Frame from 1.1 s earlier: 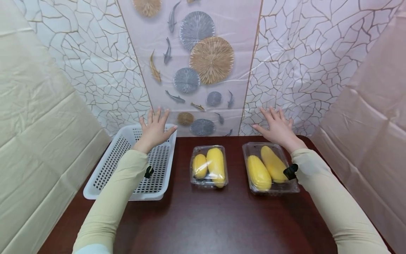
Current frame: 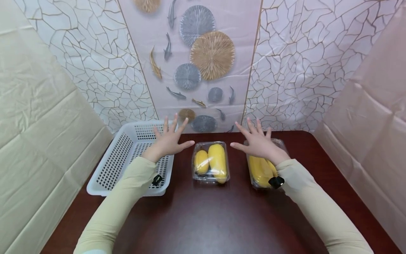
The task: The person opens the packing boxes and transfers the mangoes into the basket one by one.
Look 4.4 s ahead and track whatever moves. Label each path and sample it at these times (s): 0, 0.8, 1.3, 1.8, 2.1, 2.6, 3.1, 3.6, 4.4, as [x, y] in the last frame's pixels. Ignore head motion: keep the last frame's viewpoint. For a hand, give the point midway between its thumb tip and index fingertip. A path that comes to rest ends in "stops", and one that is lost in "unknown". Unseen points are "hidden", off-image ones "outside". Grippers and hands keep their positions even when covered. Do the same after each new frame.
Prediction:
large clear plastic mango box: [270, 164] [270, 164] [270, 164] [274, 162] [276, 161] [278, 158] stops
small yellow mango: [202, 162] [202, 162] [202, 162] [205, 164] [207, 165] [210, 166] [212, 168] stops
left hand: [195, 130] [204, 151] [205, 155] [207, 158] [206, 160] [204, 163] [204, 172] [205, 176] [204, 162]
right hand: [237, 133] [223, 158] [224, 161] [230, 162] [235, 160] [239, 157] [238, 152] [238, 149] [236, 159]

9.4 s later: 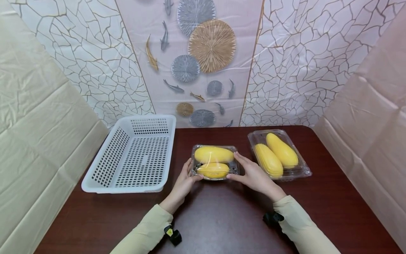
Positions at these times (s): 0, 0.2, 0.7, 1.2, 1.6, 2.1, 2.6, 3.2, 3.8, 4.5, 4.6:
right hand: [234, 163] [234, 164] [234, 163] [233, 163] [229, 162] [218, 163] [210, 163] stops

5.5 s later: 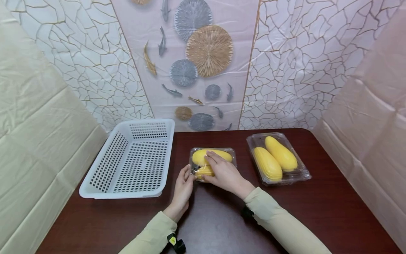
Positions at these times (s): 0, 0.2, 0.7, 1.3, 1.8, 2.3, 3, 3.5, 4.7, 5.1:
right hand: [208, 165] [208, 165] [207, 163] [209, 164] [217, 166] [225, 166] [227, 165] stops

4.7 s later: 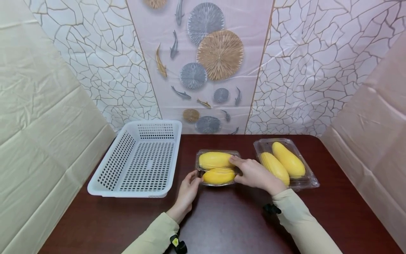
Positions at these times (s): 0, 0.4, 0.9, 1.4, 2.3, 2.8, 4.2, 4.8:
right hand: [236, 167] [236, 167] [237, 163] [241, 153] [242, 142] [246, 141] [244, 143] [242, 147]

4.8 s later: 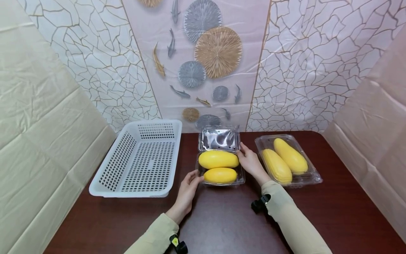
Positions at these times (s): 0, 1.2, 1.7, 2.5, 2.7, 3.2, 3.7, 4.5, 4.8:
left hand: [205, 172] [204, 172] [205, 172] [205, 171] [204, 172] [202, 182] [206, 188] [212, 175] [215, 172]
right hand: [243, 145] [244, 153] [242, 159] stops

